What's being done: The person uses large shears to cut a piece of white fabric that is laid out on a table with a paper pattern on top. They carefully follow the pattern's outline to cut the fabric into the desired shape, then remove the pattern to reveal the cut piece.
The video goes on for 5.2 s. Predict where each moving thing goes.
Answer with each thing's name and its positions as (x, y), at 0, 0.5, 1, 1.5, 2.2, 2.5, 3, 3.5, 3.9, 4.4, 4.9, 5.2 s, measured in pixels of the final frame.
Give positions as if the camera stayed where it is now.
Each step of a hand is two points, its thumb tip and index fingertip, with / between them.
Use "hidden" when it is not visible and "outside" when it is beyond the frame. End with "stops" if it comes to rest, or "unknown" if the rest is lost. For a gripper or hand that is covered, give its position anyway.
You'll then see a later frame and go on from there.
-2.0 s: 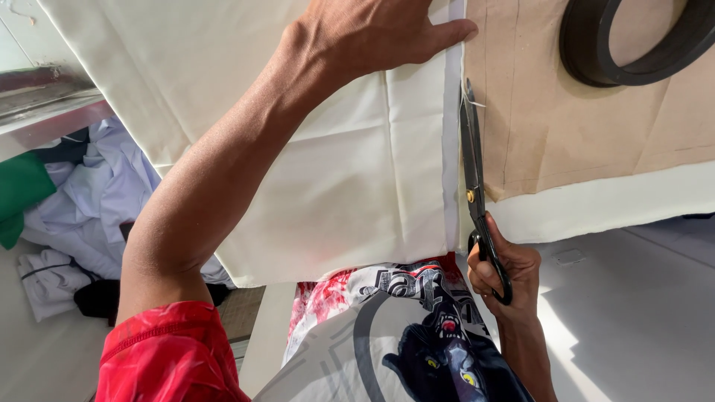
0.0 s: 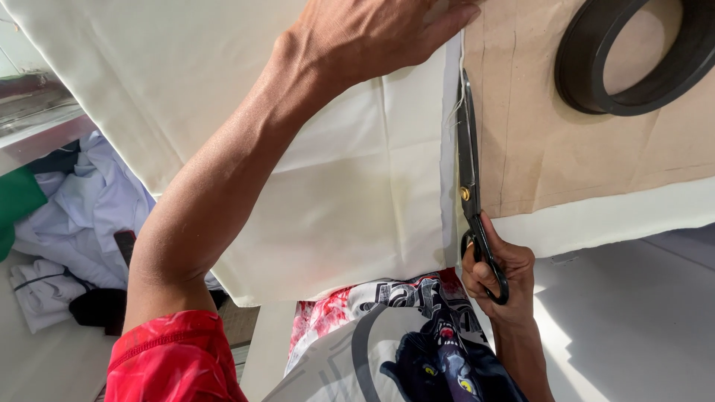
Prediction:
black tailor's shears: (469, 197) (469, 194) (469, 188) (469, 182) (470, 174) (468, 171) (469, 158) (470, 152) (470, 142) (469, 135) (468, 125) (468, 122)
right hand: (474, 266)/(480, 215) (476, 267)/(485, 214) (478, 266)/(485, 208) (475, 260)/(482, 203) (485, 251)/(483, 195) (477, 249)/(483, 192) (476, 239)/(484, 180) (480, 231)/(484, 174) (480, 222)/(483, 162) (482, 215)/(483, 159) (481, 207)/(482, 149) (480, 206)/(482, 148)

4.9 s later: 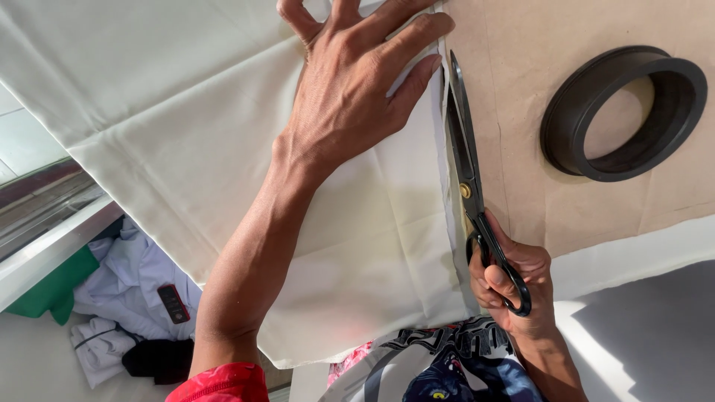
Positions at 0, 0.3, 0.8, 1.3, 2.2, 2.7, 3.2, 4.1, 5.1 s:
black tailor's shears: (469, 193) (469, 191) (466, 184) (462, 177) (461, 164) (460, 157) (461, 159) (463, 153) (461, 145)
left hand: (427, 51)/(443, 28) (421, 49)/outside (419, 51)/outside (421, 51)/outside (422, 53)/outside (418, 54)/outside (421, 54)/outside (418, 48)/outside (417, 44)/outside
right hand: (491, 273)/(486, 212) (491, 273)/(486, 212) (483, 267)/(484, 203) (479, 260)/(481, 198) (474, 248)/(479, 186) (477, 242)/(478, 181) (476, 243)/(479, 183) (477, 240)/(481, 179) (469, 231)/(478, 170)

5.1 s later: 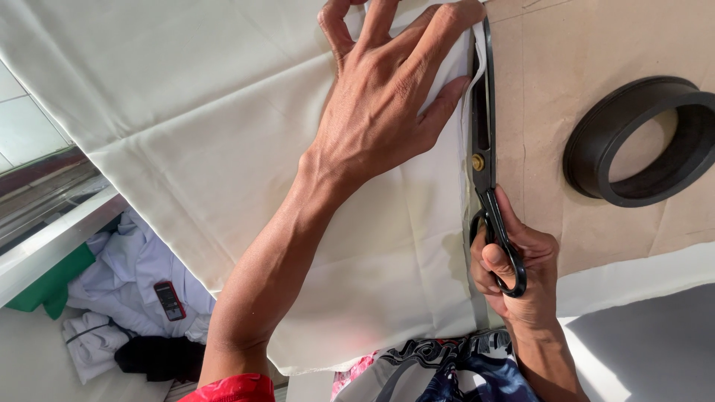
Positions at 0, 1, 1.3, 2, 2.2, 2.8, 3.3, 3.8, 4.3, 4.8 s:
black tailor's shears: (483, 165) (590, 278) (640, 328) outside outside outside outside outside outside outside
large white fabric sheet: (251, 168) (261, 163) (339, 184) (393, 194) (480, 206) outside stops
left hand: (453, 70)/(468, 27) (458, 78)/(488, 14) (456, 60)/(505, 1) outside (415, 11)/outside (398, 235)/(392, 224) (659, 321)/(687, 327) outside/(647, 389) (620, 337)/(601, 322) outside
right hand: (489, 252)/(498, 190) (572, 359)/(599, 300) (599, 387)/(637, 345) (677, 383)/outside outside outside outside outside (704, 397)/outside outside

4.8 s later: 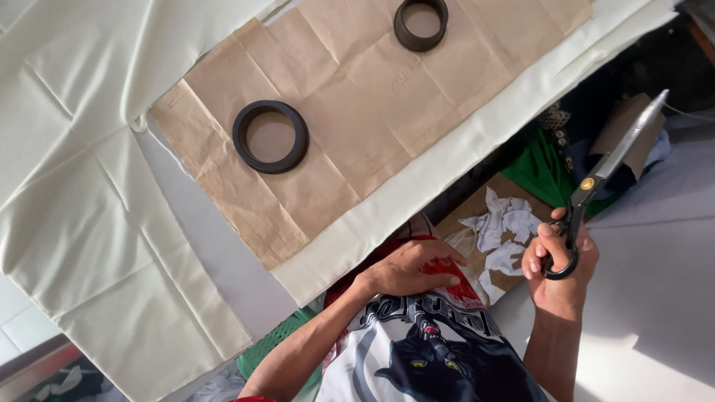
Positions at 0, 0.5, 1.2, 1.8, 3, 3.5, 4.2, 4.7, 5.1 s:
black tailor's shears: (588, 188) (684, 61) (692, 71) (680, 38) outside outside outside stops
small black ring weight: (420, 22) (420, 22) (420, 22) (420, 22) (420, 22) (420, 22) (426, 24) outside outside
left hand: (455, 280)/(466, 265) (573, 201)/(574, 188) (650, 159)/(630, 148) (643, 165)/(626, 156) (621, 116)/(613, 119) (541, 138)/(522, 147) (439, 85)/(420, 76) (446, 88)/(421, 77) (446, 91)/(417, 81)
right hand: (541, 226)/(551, 220) (651, 119)/(651, 93) (709, 111)/(690, 92) (697, 70)/(678, 60) outside outside (434, 62)/(412, 2) outside outside

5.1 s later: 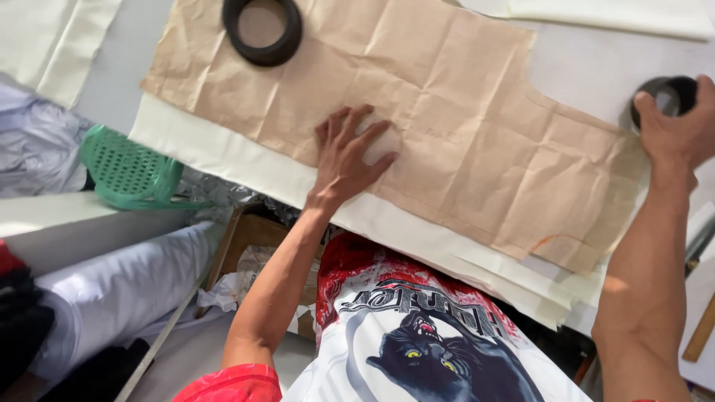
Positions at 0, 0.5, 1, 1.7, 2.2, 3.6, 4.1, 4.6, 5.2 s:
large black ring weight: (263, 26) (263, 26) (273, 23) (587, 78) (580, 79) stops
brown paper pattern: (402, 112) (402, 112) (402, 112) (402, 112) (402, 112) hidden hidden (602, 217) (602, 217)
white fabric piece with embroidered strip: (369, 220) (369, 220) (369, 220) (369, 220) (369, 220) (369, 220) (369, 220) (384, 123) (382, 139)
left hand: (395, 156)/(389, 124) (393, 158)/(388, 126) (384, 163)/(388, 124) (401, 157)/(398, 128) (401, 158)/(396, 129) (171, 81)/(158, 73) (157, 115)/(126, 116) (163, 113)/(161, 122) (162, 116)/(138, 109)
right hand: (640, 93)/(704, 75) (326, 63)/(331, 14) (272, 61)/(288, 44) (571, 90)/(600, 83) (604, 99)/(643, 77) unknown

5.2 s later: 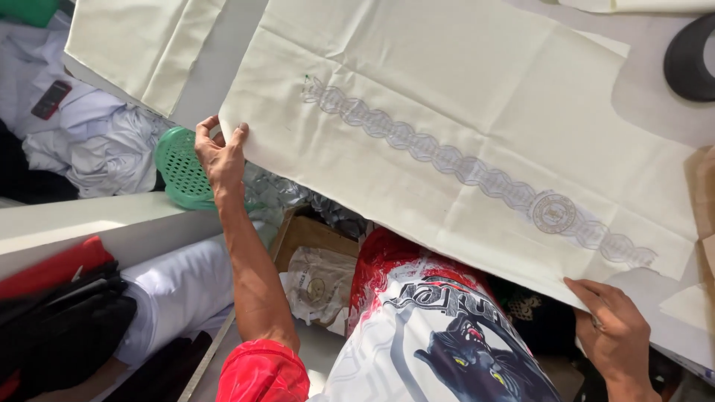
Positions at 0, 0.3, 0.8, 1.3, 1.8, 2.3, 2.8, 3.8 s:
white fabric piece with embroidered strip: (452, 145) (452, 142) (417, 135) (395, 135) (406, 142) (395, 129) (468, 140) (492, 161)
left hand: (244, 125)/(223, 118) (242, 123)/(220, 117) (247, 125)/(217, 117) (298, 105)/(274, 78) (298, 104)/(268, 78) (300, 102)/(279, 80) (353, 93)/(350, 70) (465, 169)/(470, 156)
right hand: (590, 309)/(568, 283) (578, 295)/(567, 278) (408, 147)/(404, 140) (302, 87)/(299, 82) (323, 69)/(326, 75) (439, 167)/(440, 164) (604, 268)/(603, 275) outside

